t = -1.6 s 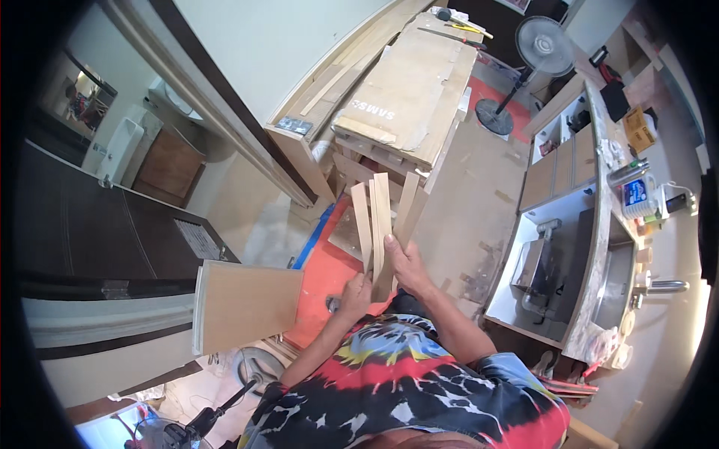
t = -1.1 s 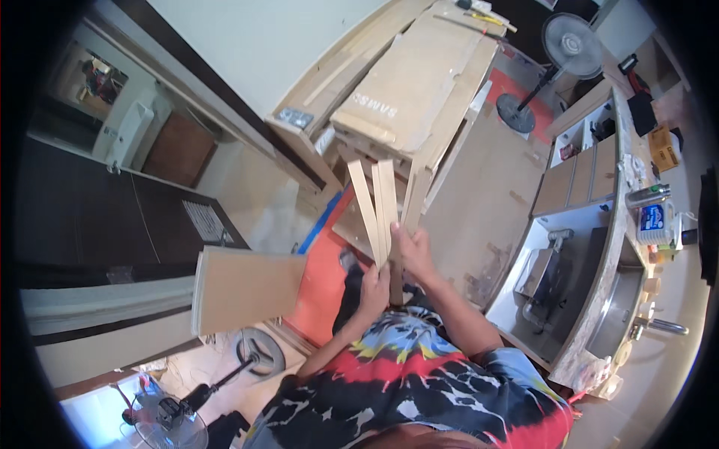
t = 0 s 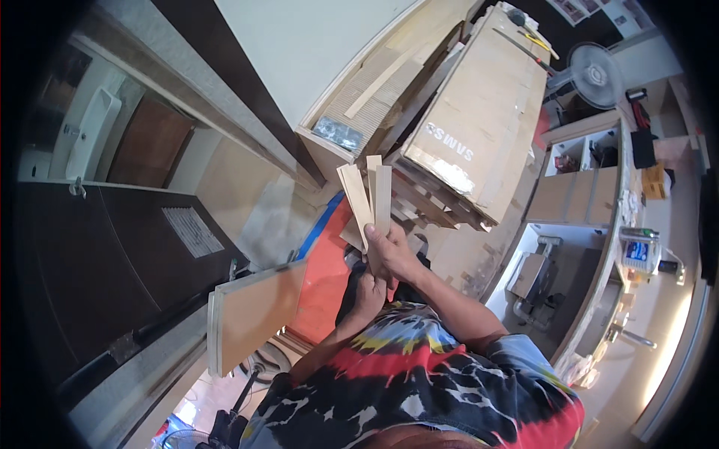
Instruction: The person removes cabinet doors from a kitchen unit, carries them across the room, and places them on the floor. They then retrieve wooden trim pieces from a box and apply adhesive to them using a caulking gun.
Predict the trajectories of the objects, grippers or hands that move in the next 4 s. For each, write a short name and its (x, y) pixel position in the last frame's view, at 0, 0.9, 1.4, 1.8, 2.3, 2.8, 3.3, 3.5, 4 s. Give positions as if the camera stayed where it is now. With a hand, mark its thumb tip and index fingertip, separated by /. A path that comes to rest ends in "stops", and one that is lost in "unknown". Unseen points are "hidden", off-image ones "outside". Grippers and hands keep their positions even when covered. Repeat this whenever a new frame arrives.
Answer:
bunch of short veneer strips: (371, 211) (381, 198) (380, 201) (375, 210) (379, 207) (465, 189) (496, 211) (497, 217) (520, 259)
long veneer strip: (385, 76) (385, 76) (385, 76) (385, 76) (385, 76) (385, 76) (387, 62) (412, 49) (560, 77)
left hand: (385, 268)/(387, 266) (408, 230)/(410, 227) (403, 241)/(403, 235) (403, 244)/(400, 235) (404, 254)/(403, 254) (390, 176)/(388, 173) (345, 115)/(336, 111) (345, 88)/(338, 84) (322, 198)/(280, 206)
right hand: (369, 226)/(363, 227) (407, 187)/(404, 187) (406, 194)/(401, 192) (398, 204)/(394, 197) (378, 236)/(378, 208) (453, 199)/(453, 198) (481, 222)/(482, 221) (482, 225)/(484, 223) (503, 261)/(511, 258)

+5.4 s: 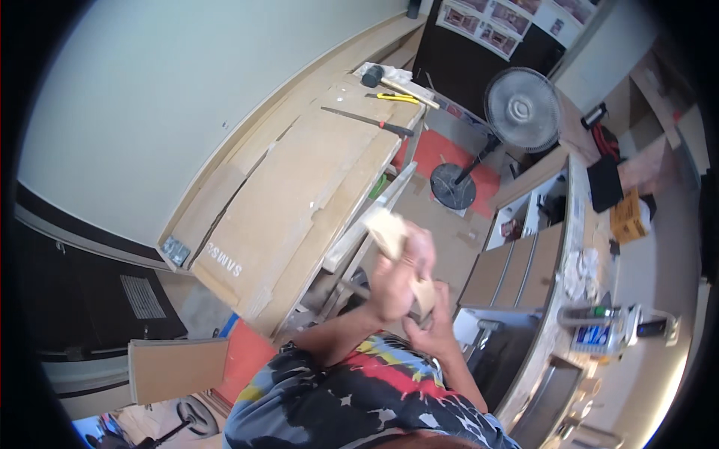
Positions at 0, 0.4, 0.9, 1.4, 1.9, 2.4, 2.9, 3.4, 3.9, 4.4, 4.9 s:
bunch of short veneer strips: (413, 281) (323, 171) (343, 211) (398, 273) (414, 254) (428, 256) (455, 295) (484, 339) (447, 423) (341, 316) (229, 198)
long veneer strip: (404, 264) (328, 88) (359, 115) (406, 219) (414, 201) (425, 208) (450, 257) (483, 298) (503, 419) (342, 294) (226, 160)
left hand: (412, 241)/(423, 251) (247, 158)/(272, 163) (233, 273)/(259, 252) outside outside/(452, 427) outside/(522, 418) unknown
right hand: (409, 316)/(421, 287) (380, 237)/(369, 206) (345, 75)/(338, 77) (334, 94)/(328, 95) (320, 92)/(314, 95) (322, 96)/(316, 98) (317, 97)/(313, 98) (407, 209)/(352, 227) (434, 271)/(408, 279) (404, 175)/(371, 179) (299, 108)/(285, 109)

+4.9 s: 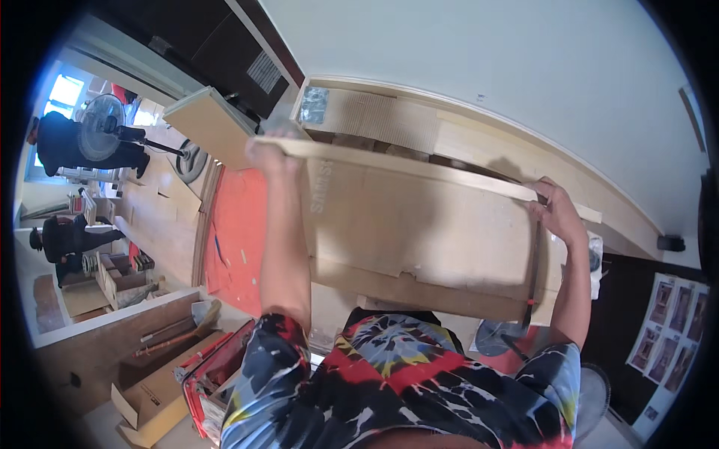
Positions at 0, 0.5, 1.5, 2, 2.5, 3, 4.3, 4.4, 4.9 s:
bunch of short veneer strips: (393, 165) (420, 119) hidden hidden hidden hidden hidden hidden hidden
long veneer strip: (427, 172) (446, 127) hidden hidden hidden hidden hidden hidden hidden
bottle of amber adhesive: hidden hidden outside outside outside outside outside outside (243, 419)
left hand: (260, 136)/(263, 132) (317, 92)/(314, 93) outside outside/(181, 445) (309, 440)/(309, 435) outside (347, 441)/(347, 436) (337, 445)/(336, 439) (244, 408)/(246, 400)
right hand: (532, 207)/(526, 188) (522, 164)/(521, 143) (259, 333)/(256, 323) (237, 352)/(233, 349) (244, 384)/(242, 385) (316, 425)/(314, 426) outside outside (239, 430)/(232, 428)

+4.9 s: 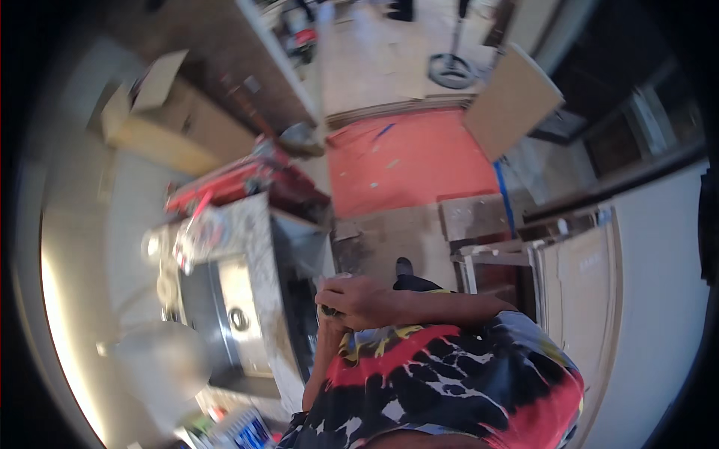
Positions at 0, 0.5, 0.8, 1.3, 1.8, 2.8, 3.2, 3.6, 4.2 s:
bottle of amber adhesive: (330, 301) (409, 182) (445, 130) (514, 121) (556, 127) (572, 100) (567, 105) (563, 107) (561, 116)
left hand: (317, 281)/(336, 279) (403, 155)/(407, 163) (446, 105)/(445, 112) (490, 78)/(488, 79) (506, 53)/(500, 53) (501, 56)/(501, 59) (497, 57)/(497, 61) stops
right hand: (334, 316)/(329, 305) (421, 189)/(430, 176) (445, 123)/(461, 117) (520, 104)/(516, 106) (561, 111)/(559, 116) (568, 85)/(574, 90) (565, 90)/(570, 97) (560, 94)/(566, 99) (560, 104)/(565, 109)

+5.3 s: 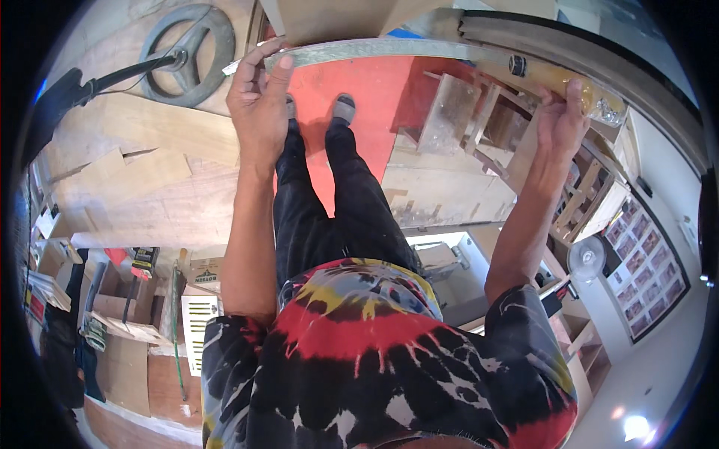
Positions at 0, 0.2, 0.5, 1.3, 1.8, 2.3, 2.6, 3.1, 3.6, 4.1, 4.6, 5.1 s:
bottle of amber adhesive: (571, 89) (561, 90) (531, 100) (501, 117) (491, 120) (441, 116) (390, 125) (344, 172) (324, 165) (326, 152) (325, 160) (341, 163)
light wood cabinet door: (359, 47) (393, 42) (383, 24) outside outside outside stops
wide veneer sheet: (144, 175) (144, 175) (144, 175) (144, 175) (144, 175) (144, 175) (144, 175) (144, 175) (144, 175) (157, 177) (129, 242) (148, 252)
left hand: (292, 60)/(285, 44) (301, 56)/(291, 42) (307, 13)/(285, 6) outside outside (309, 84)/(297, 81) (330, 209)/(328, 209) (263, 196)/(268, 195) (196, 175)/(204, 177) (188, 166)/(194, 174) (156, 262)/(155, 251) (188, 242)/(185, 238)
right hand: (575, 86)/(577, 74) (573, 90)/(563, 73) (544, 99)/(531, 84) (516, 114)/(500, 100) (504, 115)/(489, 105) (451, 104)/(435, 99) (390, 108)/(376, 112) (335, 158)/(330, 162) (318, 155)/(320, 168) (320, 140)/(323, 154) (319, 149)/(320, 162) (336, 150)/(332, 158)

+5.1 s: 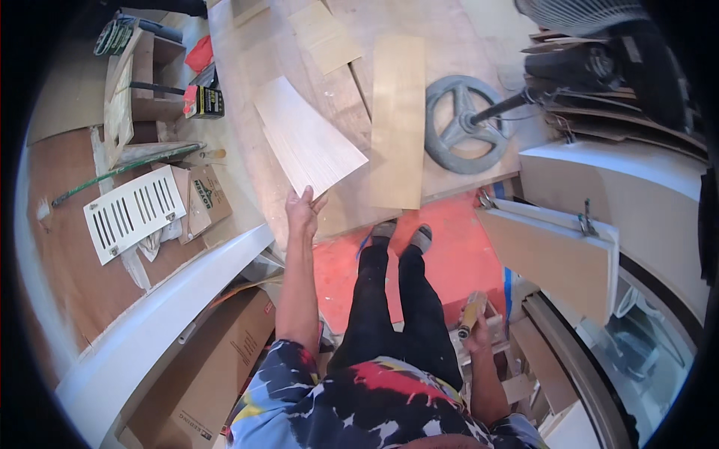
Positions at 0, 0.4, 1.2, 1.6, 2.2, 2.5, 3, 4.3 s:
bottle of amber adhesive: (471, 315) (482, 336) (492, 314) (516, 364) (575, 369) (576, 380) (575, 355) (507, 362)
wide veneer sheet: (306, 140) (336, 185) (415, 326) (510, 334) (557, 380) (569, 357) (566, 283) (426, 287)
left hand: (307, 188)/(303, 180) (334, 226)/(334, 222) (333, 291)/(345, 269) (453, 319)/(458, 301) (486, 310)/(503, 303) (495, 271)/(498, 259) (535, 248)/(536, 238) (379, 275)/(376, 265)
right hand: (480, 308)/(467, 306) (493, 332)/(484, 327) (505, 311)/(495, 302) (523, 367)/(513, 354) (571, 383)/(570, 363) (570, 387)/(570, 374) (573, 357)/(571, 350) (511, 359)/(503, 358)

